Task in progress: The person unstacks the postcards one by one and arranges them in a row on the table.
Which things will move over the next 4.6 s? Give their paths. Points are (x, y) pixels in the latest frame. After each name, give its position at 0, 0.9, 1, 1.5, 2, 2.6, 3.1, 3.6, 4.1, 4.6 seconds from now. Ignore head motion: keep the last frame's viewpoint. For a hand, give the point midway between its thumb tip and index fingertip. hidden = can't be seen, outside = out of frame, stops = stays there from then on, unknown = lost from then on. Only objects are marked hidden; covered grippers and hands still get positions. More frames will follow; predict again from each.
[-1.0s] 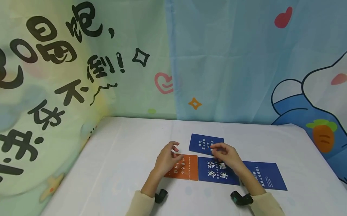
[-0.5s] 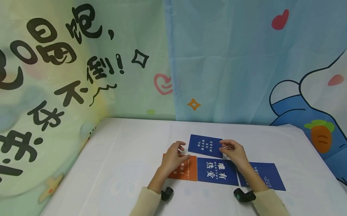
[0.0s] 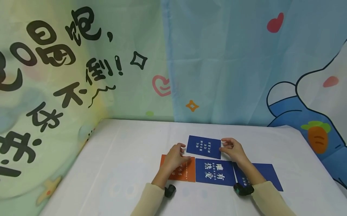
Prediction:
blue postcard with white text: (204, 147) (204, 147) (204, 147) (203, 147) (203, 147) (203, 146) (202, 143) (198, 144) (193, 145) (188, 147)
left hand: (195, 150) (195, 149) (195, 149) (194, 148) (195, 148) (193, 145) (192, 142) (189, 144) (183, 146) (178, 148)
right hand: (226, 143) (226, 142) (225, 142) (226, 141) (226, 141) (226, 139) (225, 136) (222, 137) (217, 137) (212, 138)

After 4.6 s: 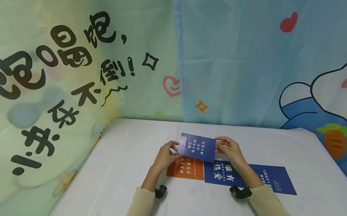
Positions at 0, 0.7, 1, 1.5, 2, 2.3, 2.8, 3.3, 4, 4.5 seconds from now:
blue postcard with white text: (197, 148) (187, 149) (184, 150) (177, 149) (172, 151) (168, 153) (157, 152) (151, 156) (151, 160) (152, 160)
left hand: (187, 148) (178, 150) (175, 151) (168, 150) (163, 152) (159, 154) (149, 154) (143, 158) (143, 162) (143, 163)
right hand: (221, 139) (212, 140) (208, 140) (201, 141) (196, 142) (192, 144) (182, 142) (176, 145) (175, 149) (175, 151)

